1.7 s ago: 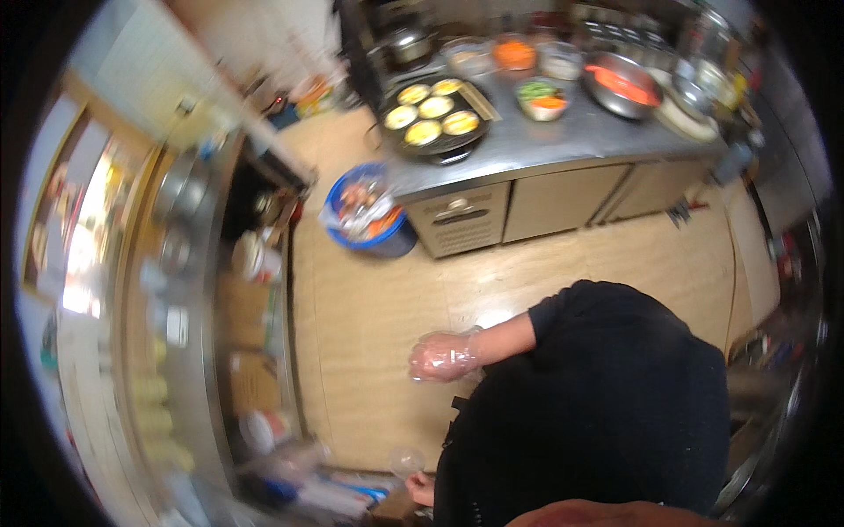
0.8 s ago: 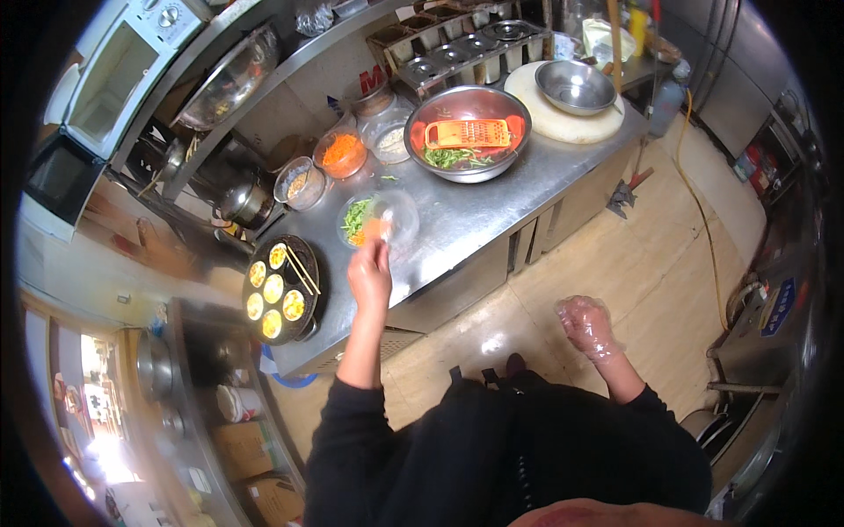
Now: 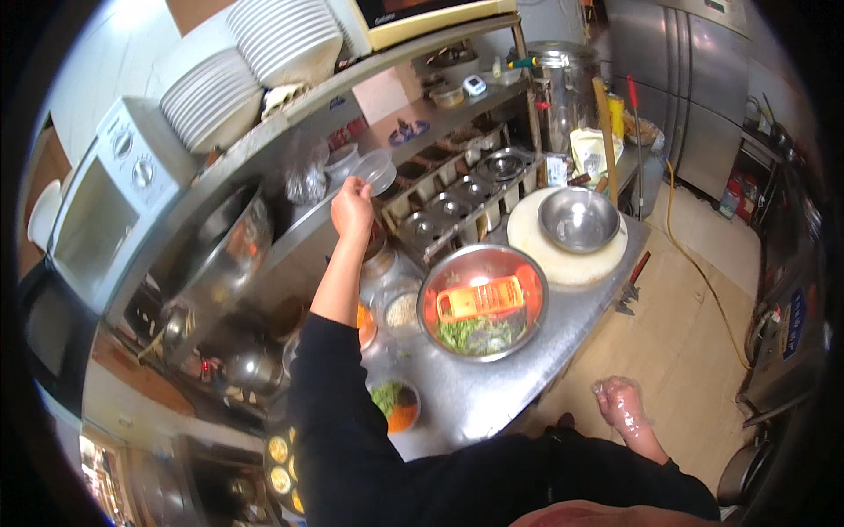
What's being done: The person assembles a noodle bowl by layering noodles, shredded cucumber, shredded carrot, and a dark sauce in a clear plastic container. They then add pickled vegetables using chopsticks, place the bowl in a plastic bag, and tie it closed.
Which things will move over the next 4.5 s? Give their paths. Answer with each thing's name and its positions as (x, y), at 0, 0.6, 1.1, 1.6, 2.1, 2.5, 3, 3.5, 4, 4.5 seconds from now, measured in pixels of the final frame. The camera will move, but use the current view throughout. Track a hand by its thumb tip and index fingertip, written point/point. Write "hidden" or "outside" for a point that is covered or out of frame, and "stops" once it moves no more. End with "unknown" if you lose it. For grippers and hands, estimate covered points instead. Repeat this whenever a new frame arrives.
small clear plastic cup: (373, 173) (376, 135) hidden hidden hidden hidden hidden hidden hidden (368, 140)
left hand: (367, 187)/(361, 185) (362, 154)/(358, 154) (361, 151)/(351, 135) (501, 313)/(491, 313) (458, 427)/(452, 430) (462, 417)/(458, 419) (455, 463)/(450, 463) (440, 490)/(436, 491) (420, 451)/(414, 449) (454, 362)/(451, 357)
right hand: (600, 393)/(601, 392) (582, 302)/(585, 306) (576, 284)/(581, 287) (568, 271)/(564, 269) (516, 313)/(505, 310) (489, 328)/(478, 325) (400, 346)/(403, 344) (401, 342)/(403, 339) (467, 308)/(471, 301) (472, 369)/(459, 360)

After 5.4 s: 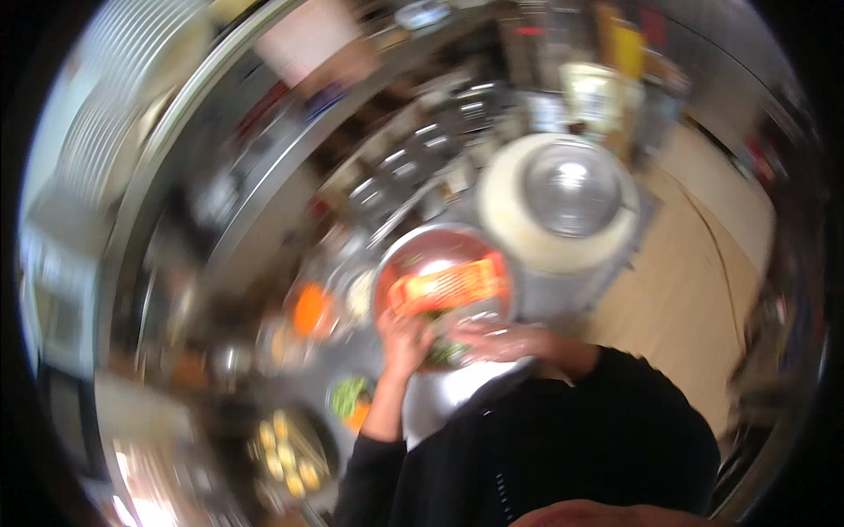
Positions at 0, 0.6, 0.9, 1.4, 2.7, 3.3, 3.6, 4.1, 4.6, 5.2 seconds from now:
left hand: (429, 329)/(425, 324) (434, 341)/(425, 332) (412, 357)/(397, 345) (391, 377)/(385, 375) (381, 359)/(369, 353) (392, 332)/(383, 342) (401, 332)/(394, 342) (397, 333)/(386, 346) (397, 340)/(391, 354) (401, 324)/(394, 331)
right hand: (470, 363)/(448, 334) (446, 304)/(429, 312) (415, 327)/(407, 338) (405, 361)/(398, 360) (523, 266)/(534, 241) outside outside outside outside outside

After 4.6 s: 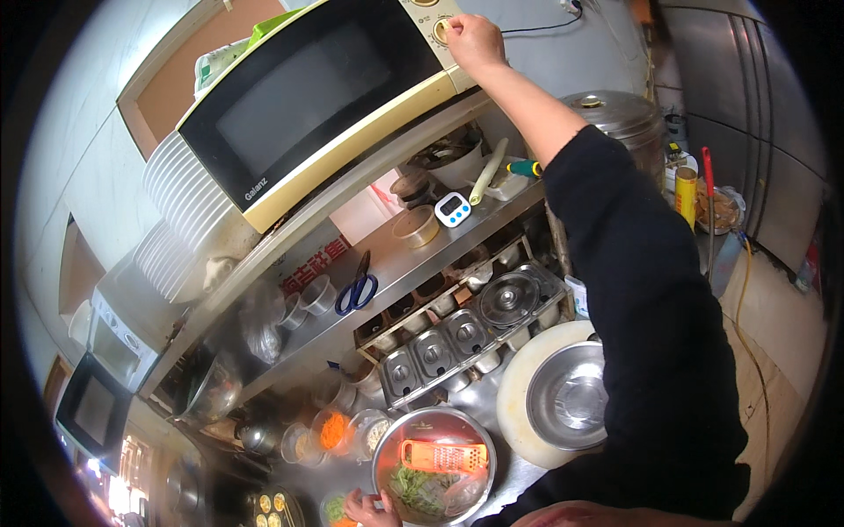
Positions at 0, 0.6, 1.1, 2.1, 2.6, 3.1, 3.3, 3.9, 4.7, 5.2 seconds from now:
black door of the cream microwave: (306, 103) (306, 103) (225, 138) (140, 271) (140, 271) (140, 271) (140, 271) (140, 271) hidden hidden
clear domed microwave cover: hidden hidden (370, 107) (306, 101) (312, 88) (317, 87) (315, 93) hidden hidden hidden
clear plastic dark-sauce tub: hidden hidden hidden (323, 134) (324, 132) (310, 138) (300, 143) (318, 256) (400, 494) outside
left hand: (381, 491)/(374, 498) (388, 481)/(380, 484) (321, 366)/(233, 347) (312, 251)/(302, 241) (307, 139)/(302, 132) (284, 140)/(285, 132) (272, 145)/(273, 141) (294, 281)/(292, 273) outside/(396, 516) outside
right hand: (450, 27)/(451, 24) (467, 95)/(464, 82) (309, 293)/(336, 149) (307, 80)/(325, 88) (324, 68)/(337, 80) (327, 65)/(337, 80) (325, 73)/(339, 87) (349, 200)/(361, 234) (405, 472)/(415, 476) outside

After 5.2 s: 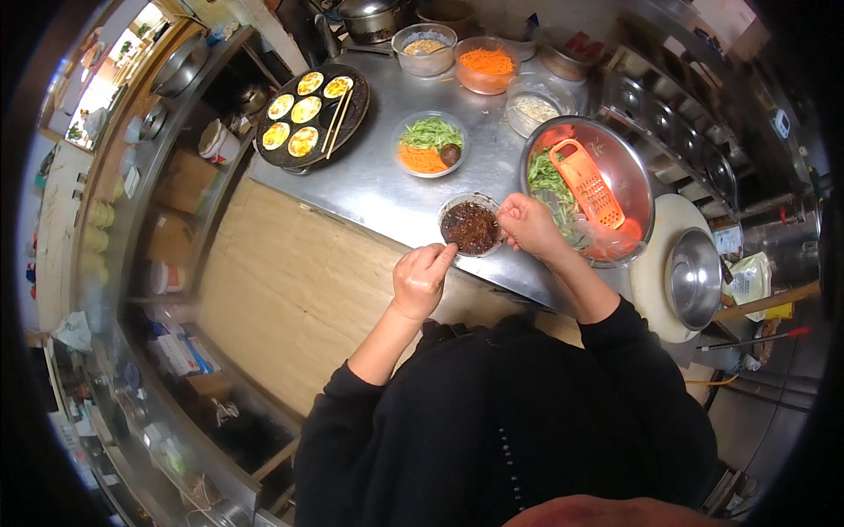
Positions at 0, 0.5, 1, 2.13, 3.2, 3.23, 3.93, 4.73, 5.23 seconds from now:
clear plastic dark-sauce tub: (471, 225) (476, 159) (471, 139) (452, 138) (471, 132) (472, 132) (469, 124) (495, 119) (645, 16)
left hand: (444, 261)/(454, 244) (393, 164)/(390, 167) (408, 168)/(412, 174) (405, 198)/(406, 203) (418, 194)/(418, 201) (418, 194)/(418, 200) (419, 197)/(419, 203) (414, 198)/(415, 203) (396, 200)/(399, 204)
right hand: (501, 217)/(507, 222) (500, 154)/(503, 160) (494, 133)/(498, 136) (458, 143)/(455, 140) (468, 136)/(467, 137) (469, 136)/(468, 137) (473, 127)/(476, 129) (512, 127)/(513, 131) (666, 32)/(667, 39)

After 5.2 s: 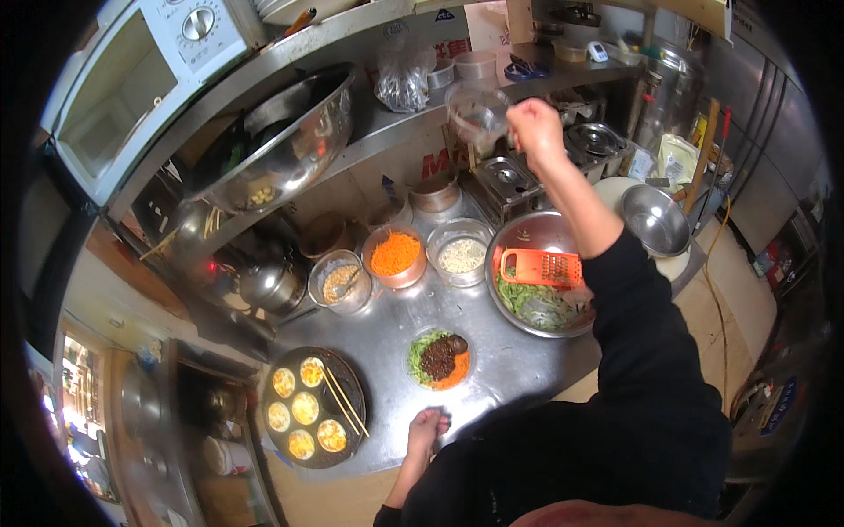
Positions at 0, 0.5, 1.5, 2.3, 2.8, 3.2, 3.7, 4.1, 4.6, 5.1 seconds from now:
clear noodle bowl with cucumber and carrot: (439, 360) (439, 360) (439, 360) (447, 367) (426, 473) outside outside hidden hidden hidden
clear plastic dark-sauce tub: (479, 113) (503, 81) (558, 54) hidden hidden hidden hidden hidden hidden hidden
left hand: (435, 413)/(440, 413) (432, 412)/(435, 415) (423, 405)/(439, 414) (421, 392)/(423, 391) (415, 500)/(427, 495) outside outside unknown
right hand: (506, 113)/(511, 118) (527, 72)/(535, 79) (572, 49)/(582, 62) (470, 338)/(477, 348) (425, 435)/(440, 443) outside outside unknown

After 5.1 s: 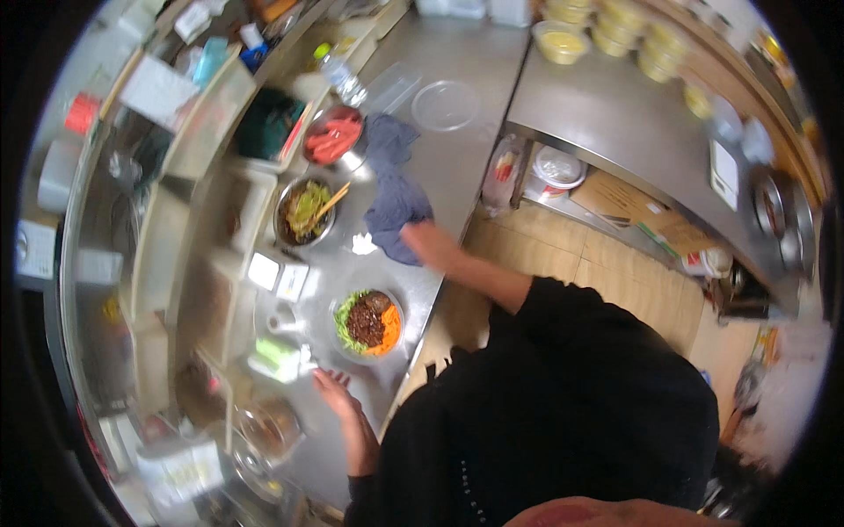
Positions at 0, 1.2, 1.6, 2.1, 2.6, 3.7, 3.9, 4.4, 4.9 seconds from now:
crumpled white tissue: (363, 244) (363, 244) (363, 244) (352, 248) (317, 297) (322, 398) (317, 405) (329, 415) (329, 415)
round clear plastic lid: (446, 105) (446, 105) (446, 105) (446, 105) (446, 105) (433, 116) (395, 199) (378, 317) (371, 319)
left hand: (313, 371)/(320, 367) (398, 307)/(389, 302) (409, 284)/(402, 279) (395, 266)/(385, 263) (327, 296)/(333, 291) (330, 395)/(332, 405) (325, 393)/(314, 407) (366, 357)/(378, 354) (364, 355)/(374, 355)
right hand: (400, 237)/(411, 243) (389, 204)/(381, 186) (390, 129)/(389, 127) (356, 243)/(355, 244) (332, 289)/(319, 285) (428, 145)/(430, 144) (398, 186)/(398, 183) (400, 272)/(390, 276) (383, 277)/(390, 281)

